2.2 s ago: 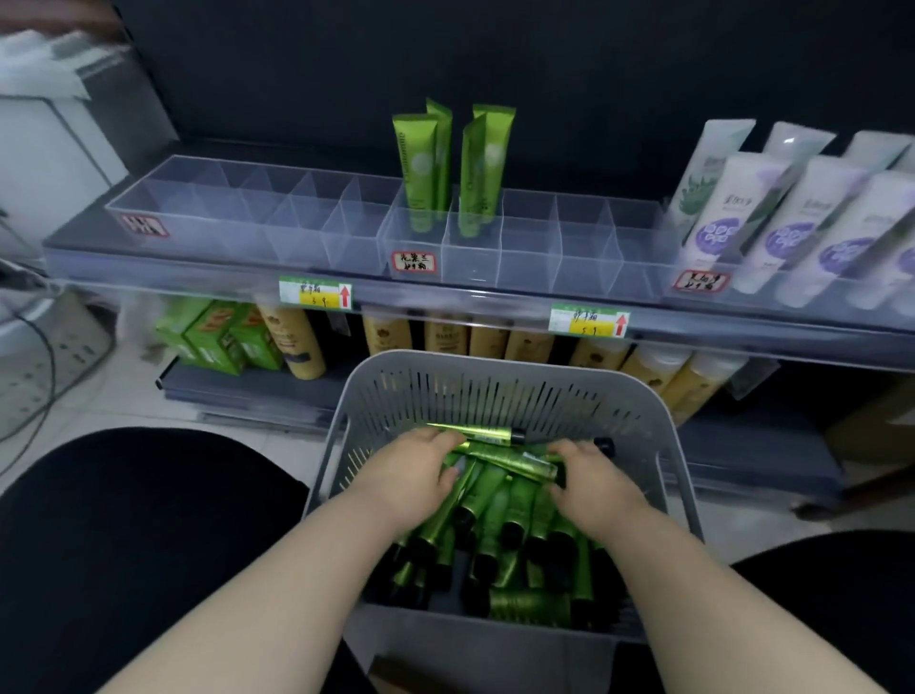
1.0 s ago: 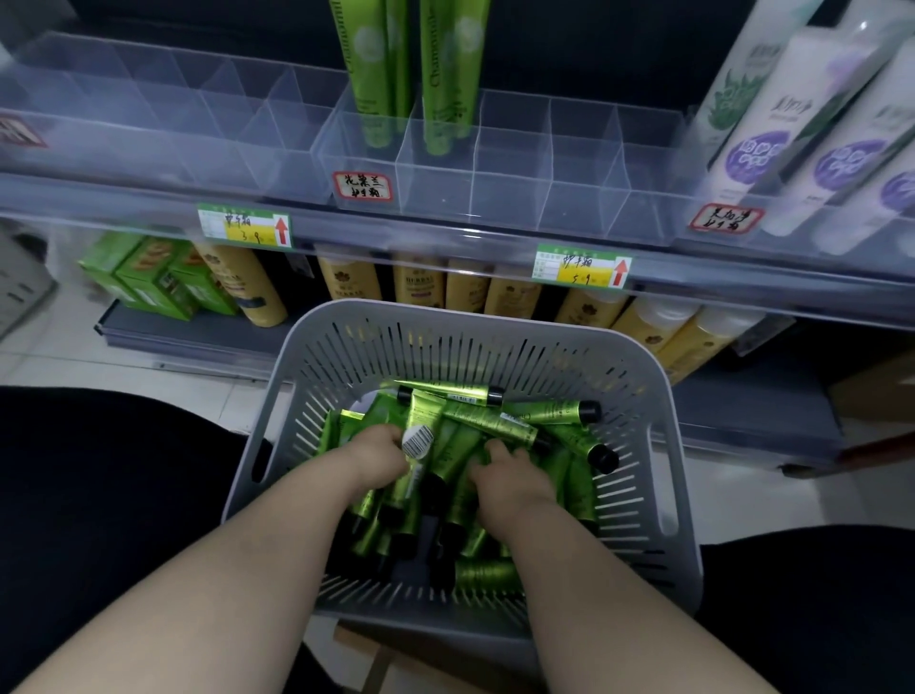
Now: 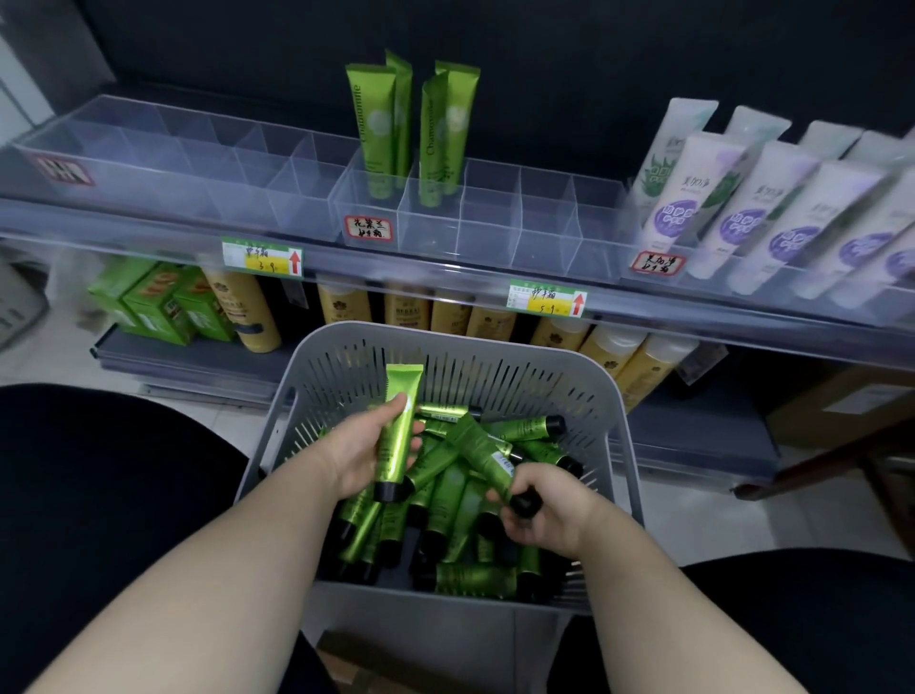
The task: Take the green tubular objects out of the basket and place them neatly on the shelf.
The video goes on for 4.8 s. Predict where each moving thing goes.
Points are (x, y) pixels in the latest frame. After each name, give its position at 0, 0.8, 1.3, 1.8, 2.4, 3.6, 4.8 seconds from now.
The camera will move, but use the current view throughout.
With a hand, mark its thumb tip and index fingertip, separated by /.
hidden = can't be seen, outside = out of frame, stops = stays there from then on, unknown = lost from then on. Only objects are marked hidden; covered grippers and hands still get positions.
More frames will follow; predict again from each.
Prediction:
green tube with black cap: (396, 429) (424, 373) (461, 319) (433, 178) (415, 103) (493, 150) (485, 147)
green tube with black cap: (490, 461) (497, 376) (596, 264) (608, 148) (525, 123) (513, 139) (513, 139)
left hand: (410, 396)/(423, 412) (426, 346)/(443, 351) (466, 299)/(472, 283) (444, 159)/(445, 136) (426, 82)/(428, 56) (495, 111)/(499, 83) (404, 411)/(405, 353)
right hand: (509, 495)/(500, 485) (488, 422)/(492, 388) (547, 266)/(579, 258) (557, 141)/(600, 129) (494, 111)/(534, 94) (550, 119)/(567, 101) (464, 404)/(475, 340)

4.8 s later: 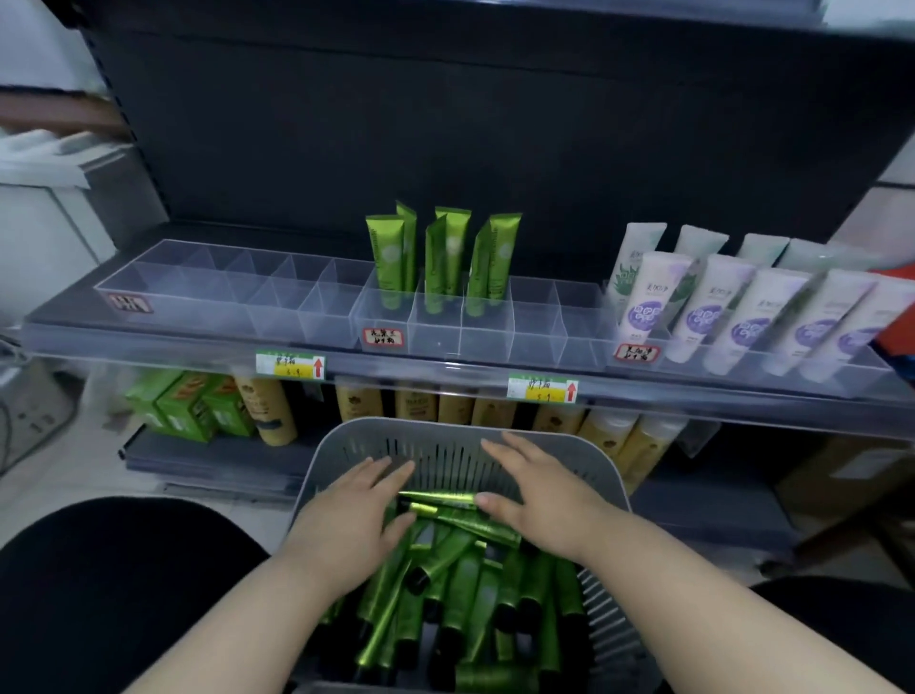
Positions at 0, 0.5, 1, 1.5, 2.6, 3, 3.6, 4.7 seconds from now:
green tube with black cap: hidden hidden hidden (404, 542) (414, 496) (429, 462) (491, 286) (538, 246)
green tube with black cap: hidden hidden hidden hidden (482, 510) (489, 459) (580, 225) (554, 261)
left hand: (418, 504)/(417, 448) (405, 532)/(409, 491) (392, 554)/(397, 517) (407, 537)/(402, 505) (412, 467)/(410, 456) (426, 441)/(425, 425) (494, 258)/(497, 233) (549, 218)/(555, 200)
right hand: (473, 495)/(479, 433) (500, 581)/(510, 534) (492, 592)/(495, 550) (498, 603)/(494, 545) (469, 490)/(472, 497) (476, 426)/(483, 427) (581, 194)/(583, 185) (587, 238)/(569, 200)

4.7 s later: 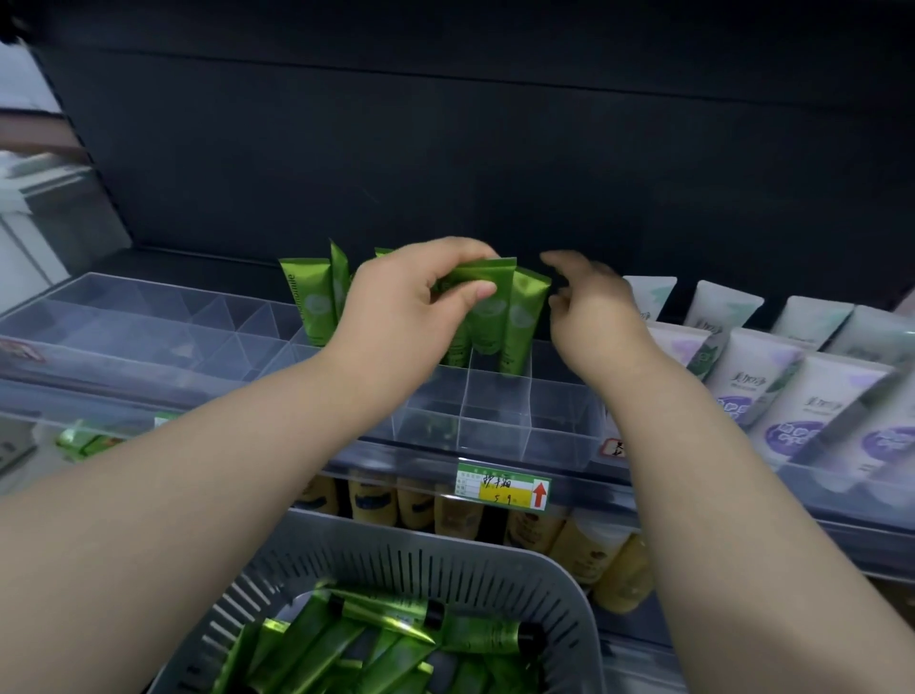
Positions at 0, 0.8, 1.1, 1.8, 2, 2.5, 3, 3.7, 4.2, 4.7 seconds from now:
green tube with black cap: (488, 308) (497, 328) (485, 337) stops
green tube with black cap: (392, 665) (392, 665) (392, 665) (392, 665) (392, 665) (392, 665) (392, 665) (400, 663) (389, 692) (385, 626)
left hand: (488, 276)/(499, 251) (500, 269)/(520, 240) (478, 308)/(494, 272) (264, 602)/(294, 521) (251, 655)/(282, 583) (303, 668)/(331, 603) (323, 671)/(348, 613) outside/(368, 665) outside (360, 627)/(367, 661)
right hand: (563, 296)/(543, 244) (557, 288)/(543, 244) (529, 304)/(513, 259) (406, 564)/(400, 489) (389, 671)/(389, 585) outside outside outside outside outside

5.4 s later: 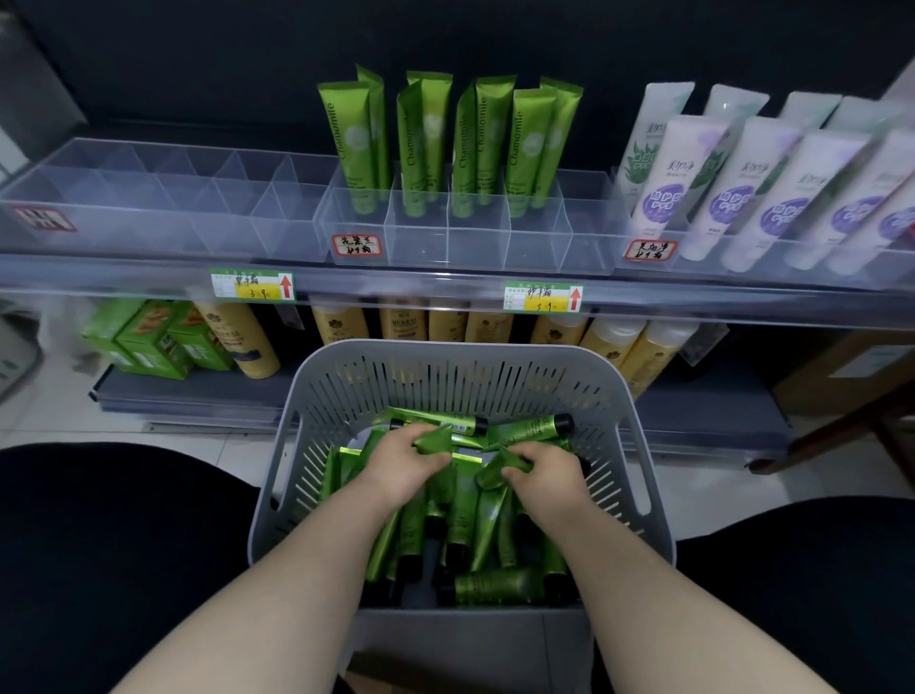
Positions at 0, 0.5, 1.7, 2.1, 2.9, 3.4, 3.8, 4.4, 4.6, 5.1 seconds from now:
green tube with black cap: (436, 455) (441, 460) (593, 92) (623, 88) (612, 114) (589, 161) stops
green tube with black cap: (499, 471) (496, 464) (667, 57) (640, 88) (614, 158) (620, 151) (614, 154) (622, 139) stops
left hand: (453, 451)/(443, 433) (450, 426)/(451, 416) (580, 22)/outside (653, 9)/(656, 8) (630, 51)/(606, 74) (582, 88)/(592, 82) (590, 89)/(586, 101) (596, 88)/(598, 97) (594, 75)/(605, 76) (549, 165)/(570, 152)
right hand: (509, 462)/(511, 438) (513, 434)/(513, 431) outside outside/(653, 6) (645, 88)/(623, 88) (665, 78)/(631, 71) (646, 95)/(617, 76) (663, 64)/(629, 53) (656, 73)/(623, 61) (620, 67)/(602, 64)

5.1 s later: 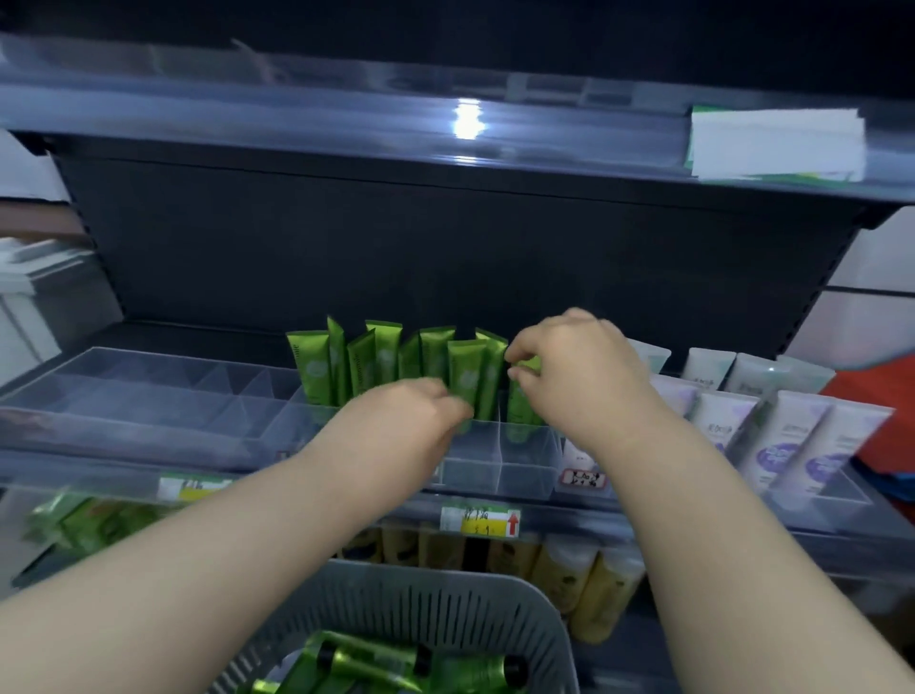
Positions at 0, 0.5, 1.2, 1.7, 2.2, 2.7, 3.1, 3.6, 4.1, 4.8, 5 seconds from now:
green tube with black cap: hidden hidden hidden hidden outside outside outside outside (310, 693) (420, 423) (474, 386)
green tube with black cap: hidden hidden hidden hidden hidden outside outside outside (465, 560) (538, 383) (553, 393)
left hand: (451, 426)/(473, 413) outside outside outside outside outside (275, 675)/(291, 651) (294, 657)/(277, 641) outside/(310, 677) (421, 403)/(414, 375) (476, 366)/(473, 339)
right hand: (509, 353)/(500, 344) (440, 661)/(438, 624) outside outside outside outside outside outside (429, 539)/(461, 522) (517, 362)/(530, 365) (532, 377)/(547, 359)

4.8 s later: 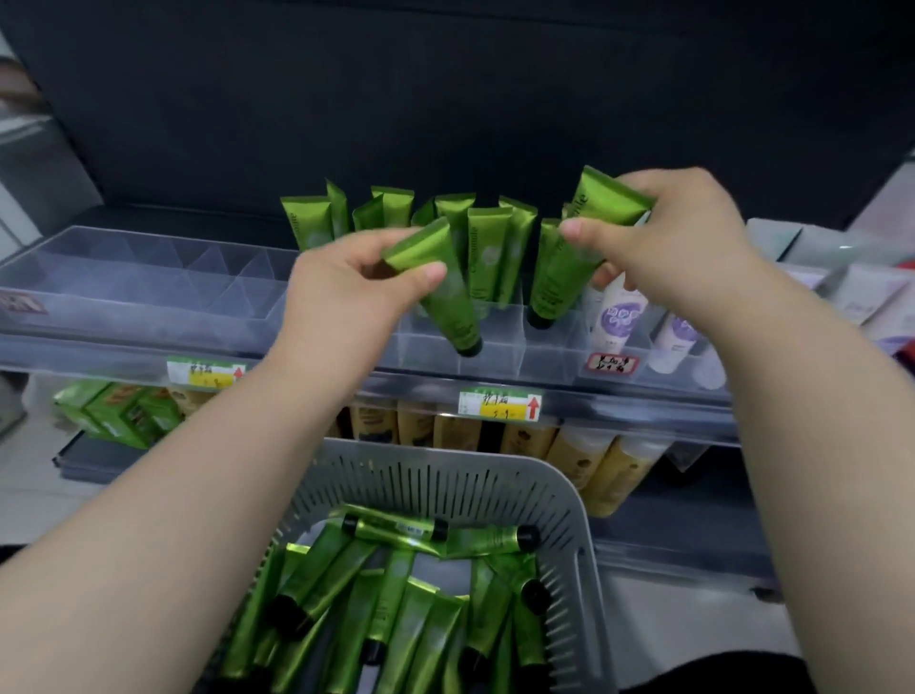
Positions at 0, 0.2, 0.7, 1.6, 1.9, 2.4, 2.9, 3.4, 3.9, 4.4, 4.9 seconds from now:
green tube with black cap: (443, 286) (506, 244) (550, 264) (545, 291) (546, 284) stops
green tube with black cap: (579, 246) (591, 263) (576, 305) (574, 302) (580, 298) stops
green tube with black cap: hidden hidden hidden hidden hidden (351, 637) (351, 637) (351, 637) (351, 637) (351, 644) (374, 610)
green tube with black cap: (433, 644) (433, 644) (433, 644) (433, 644) (433, 644) (433, 644) (433, 644) (433, 644) (433, 644) (428, 654) (428, 581)
left hand: (444, 263)/(436, 227) (509, 219)/(508, 183) (564, 236)/(560, 214) (543, 244)/(557, 221) (540, 233)/(557, 202) (457, 385)/(475, 324) (325, 595)/(350, 536) (340, 615)/(358, 579) (356, 587)/(383, 541) (362, 580)/(373, 583) (371, 549)/(380, 531)
right hand: (560, 214)/(573, 220) (571, 239)/(590, 219) (613, 273)/(593, 236) (613, 253)/(594, 236) (612, 256)/(600, 217) (496, 365)/(480, 314) (437, 573)/(426, 524) (441, 632)/(440, 590) (445, 621)/(448, 591) (442, 598)/(443, 595) (435, 534)/(431, 529)

